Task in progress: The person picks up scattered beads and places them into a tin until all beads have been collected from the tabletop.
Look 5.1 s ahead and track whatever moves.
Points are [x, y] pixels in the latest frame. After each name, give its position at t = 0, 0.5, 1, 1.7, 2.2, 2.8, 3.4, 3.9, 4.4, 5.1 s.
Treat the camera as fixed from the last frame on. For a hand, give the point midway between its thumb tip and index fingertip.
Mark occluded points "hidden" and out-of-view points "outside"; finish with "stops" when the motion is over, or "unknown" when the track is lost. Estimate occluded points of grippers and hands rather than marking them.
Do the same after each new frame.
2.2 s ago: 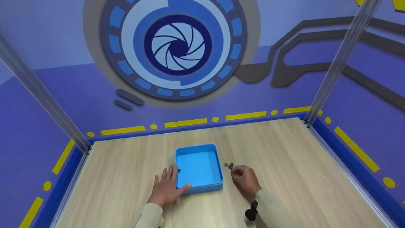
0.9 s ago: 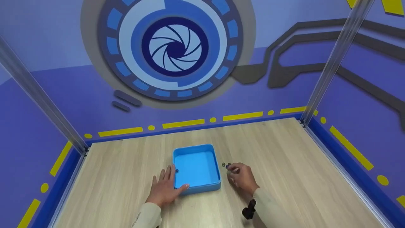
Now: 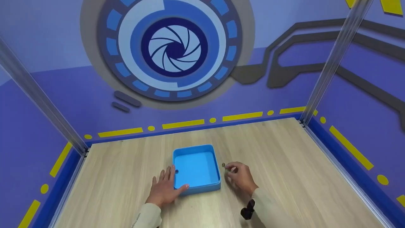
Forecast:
green glass bead: [225, 168] [224, 167] [223, 167] [221, 166] [219, 165] [218, 165] [216, 165] [216, 166] stops
right hand: [229, 172] [227, 172] [226, 171] [224, 169] [222, 168] [220, 168] [218, 168] [217, 168] stops

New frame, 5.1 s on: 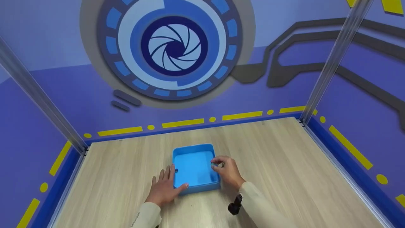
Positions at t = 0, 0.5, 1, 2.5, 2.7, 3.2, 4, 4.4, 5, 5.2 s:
green glass bead: [213, 165] [210, 164] [207, 163] [197, 163] [195, 163] [193, 163] [189, 162] [188, 162] [179, 166] [179, 166]
right hand: [214, 166] [212, 167] [209, 167] [202, 169] [202, 170] [201, 170] stops

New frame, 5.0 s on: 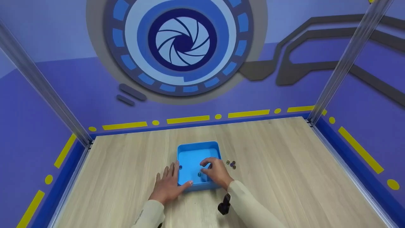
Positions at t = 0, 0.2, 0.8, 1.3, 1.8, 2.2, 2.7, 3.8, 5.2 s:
right hand: [203, 169] [203, 169] [206, 168] [208, 167] [209, 166] [211, 166] [214, 165] [221, 162] [234, 161]

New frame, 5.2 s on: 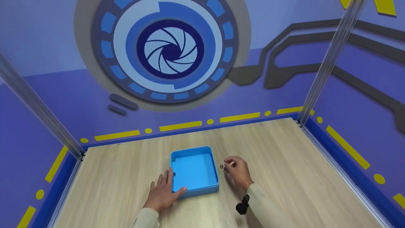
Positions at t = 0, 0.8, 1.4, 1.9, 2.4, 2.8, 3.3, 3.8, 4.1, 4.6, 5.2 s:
right hand: [227, 165] [230, 166] [232, 168] [231, 169] [230, 170] stops

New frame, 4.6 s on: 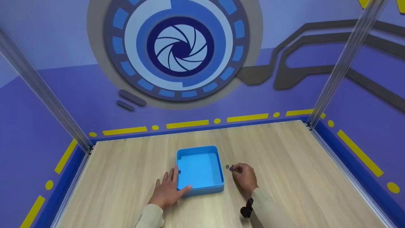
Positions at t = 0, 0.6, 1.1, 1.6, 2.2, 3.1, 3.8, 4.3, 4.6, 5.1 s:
dark glass bead: [233, 171] [233, 171] [234, 170] [233, 169] [232, 166] [228, 163] [226, 161] [224, 160] [222, 160] [221, 159]
right hand: [235, 172] [236, 174] [237, 174] [236, 173] [234, 170] [230, 166] [229, 164] [226, 163] [225, 162] [223, 161]

